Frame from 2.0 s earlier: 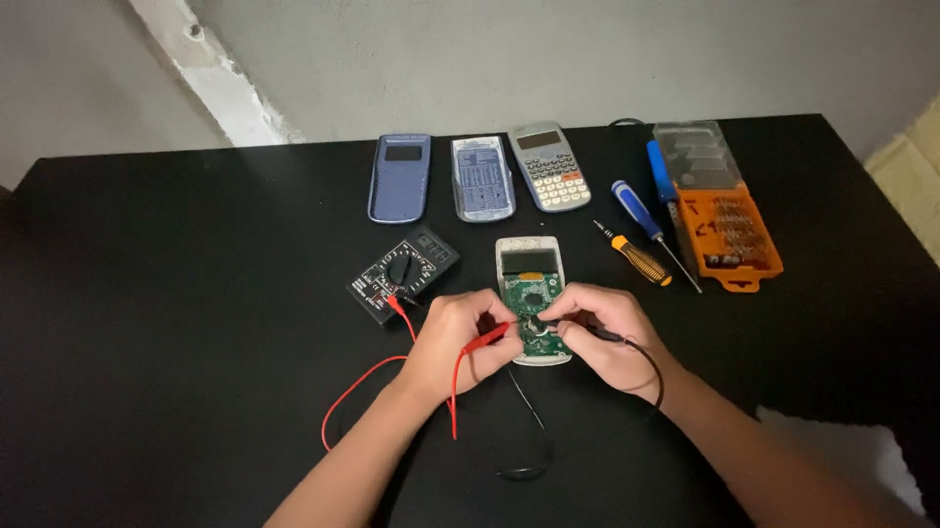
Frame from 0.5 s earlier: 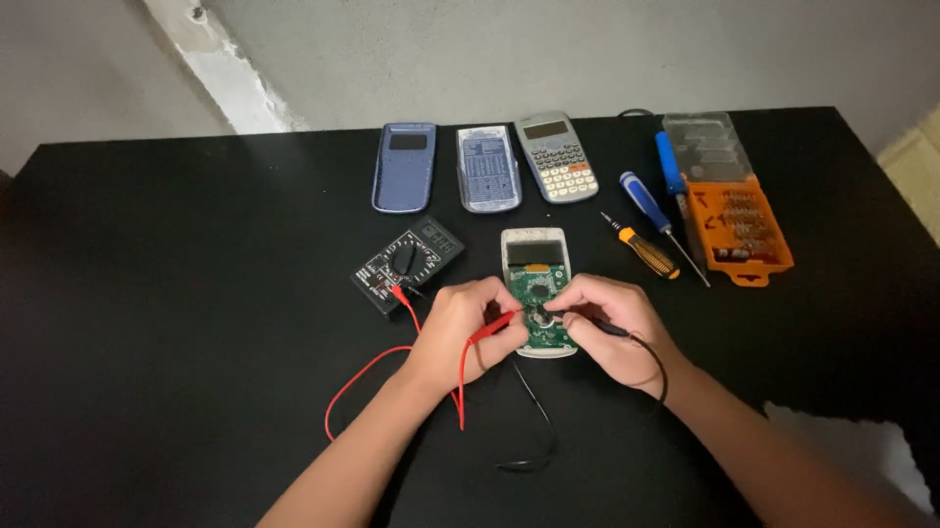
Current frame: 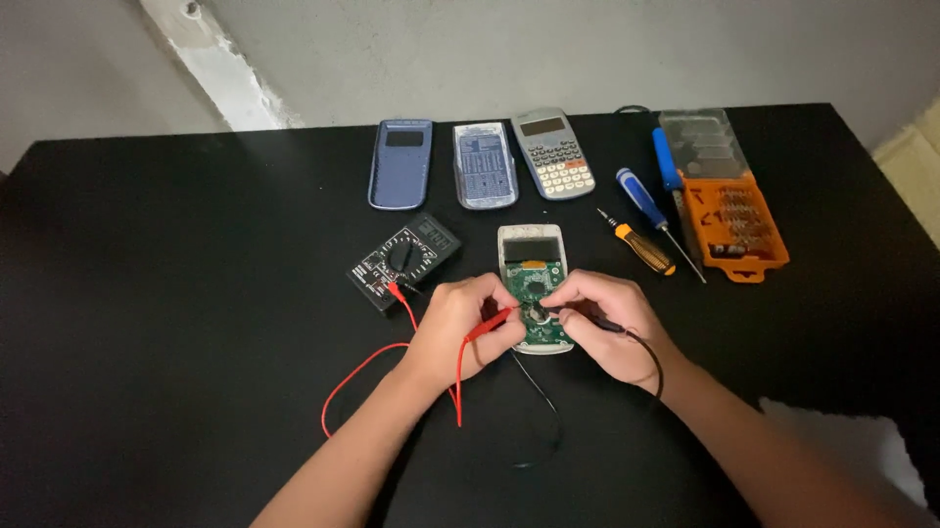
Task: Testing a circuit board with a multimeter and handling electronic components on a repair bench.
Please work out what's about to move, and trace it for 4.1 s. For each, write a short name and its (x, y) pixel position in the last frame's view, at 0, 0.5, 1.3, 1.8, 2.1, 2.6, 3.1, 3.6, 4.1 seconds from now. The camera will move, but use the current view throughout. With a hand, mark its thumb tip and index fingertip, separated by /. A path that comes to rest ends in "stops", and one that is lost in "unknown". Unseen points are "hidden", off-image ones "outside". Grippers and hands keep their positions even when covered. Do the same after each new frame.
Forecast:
left hand: (519, 319)/(511, 317) (519, 312)/(513, 314) (518, 308)/(511, 309) (518, 309)/(512, 308) (517, 308)/(510, 307) (519, 313)/(513, 311) (515, 313)/(511, 310) (522, 342)/(520, 331) (516, 341)/(516, 330)
right hand: (564, 311)/(544, 307) (566, 307)/(548, 304) (561, 306)/(540, 297) (561, 304)/(539, 297) (561, 305)/(541, 298) (562, 305)/(542, 298) (563, 306)/(542, 300) (569, 316)/(549, 319) (570, 325)/(552, 335)

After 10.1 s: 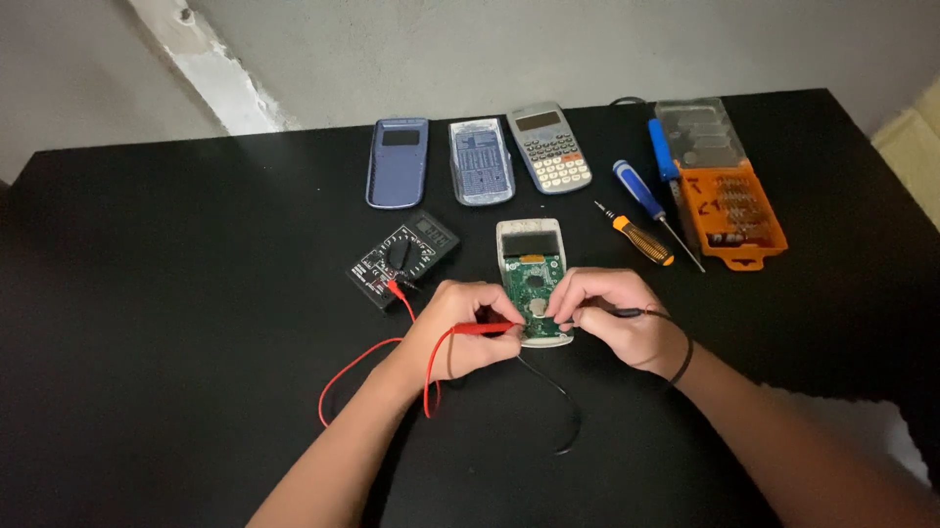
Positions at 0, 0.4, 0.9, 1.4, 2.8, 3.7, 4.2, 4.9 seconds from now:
black multimeter probe: (608, 315) (610, 314) (622, 308) (622, 308) (627, 308) (624, 306) (625, 306) (618, 311)
right hand: (571, 312)/(558, 325) (572, 312)/(561, 326) (580, 307)/(574, 329) (585, 312)/(577, 332) (589, 305)/(579, 325) (589, 299)/(579, 319) (585, 301)/(578, 321) (579, 310)/(570, 324)

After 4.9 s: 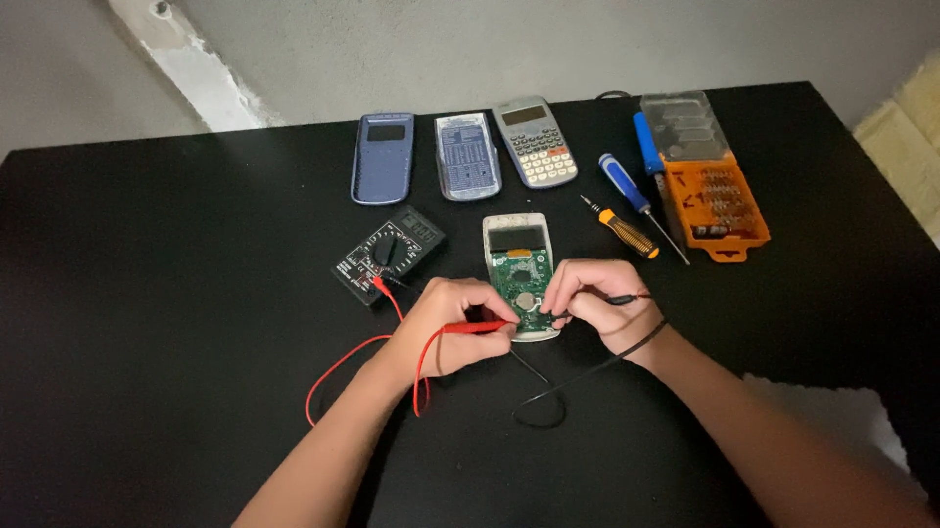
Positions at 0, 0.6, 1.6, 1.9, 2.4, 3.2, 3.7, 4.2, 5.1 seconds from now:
red multimeter probe: (474, 327) (475, 326) (475, 326) (475, 325) (474, 327) (459, 319) stops
black multimeter probe: (604, 304) (604, 302) (603, 303) (601, 304) (595, 311) (582, 315) (580, 314) (583, 311) (587, 311)
left hand: (512, 334)/(517, 323) (510, 334)/(515, 323) (512, 334)/(515, 323) (511, 331)/(514, 320) (509, 334)/(512, 323) (500, 329)/(497, 324) (497, 331)/(493, 328) (500, 329)/(494, 322) (501, 326)/(501, 318)
right hand: (565, 304)/(557, 317) (566, 301)/(556, 319) (564, 300)/(555, 317) (564, 304)/(554, 317) (552, 305)/(543, 312) (540, 317)/(530, 312) stops

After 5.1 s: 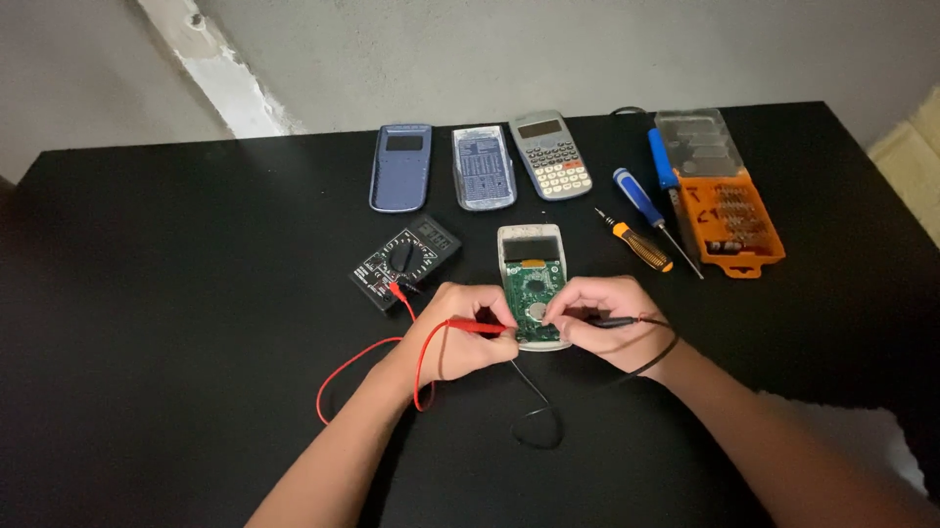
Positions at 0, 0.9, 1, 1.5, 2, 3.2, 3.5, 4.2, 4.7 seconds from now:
red multimeter probe: (477, 326) (476, 321) (478, 323) (480, 324) (481, 326) (490, 319) (491, 321) (496, 325) (502, 328)
black multimeter probe: (601, 323) (602, 320) (603, 320) (605, 321) (602, 322) (612, 308) (609, 310) (621, 309) (620, 310)
left hand: (514, 335)/(514, 327) (513, 332)/(512, 324) (515, 333)/(514, 322) (517, 333)/(516, 324) (517, 336)/(516, 325) (524, 320)/(527, 310) (522, 319)/(526, 312) (532, 327)/(537, 317) (538, 324)/(545, 320)
right hand: (559, 323)/(548, 323) (563, 319)/(553, 318) (563, 318)/(554, 317) (565, 320)/(555, 320) (562, 323)/(553, 324) (571, 302)/(562, 300) (571, 302)/(559, 303) (584, 298)/(567, 316) (585, 297)/(568, 316)

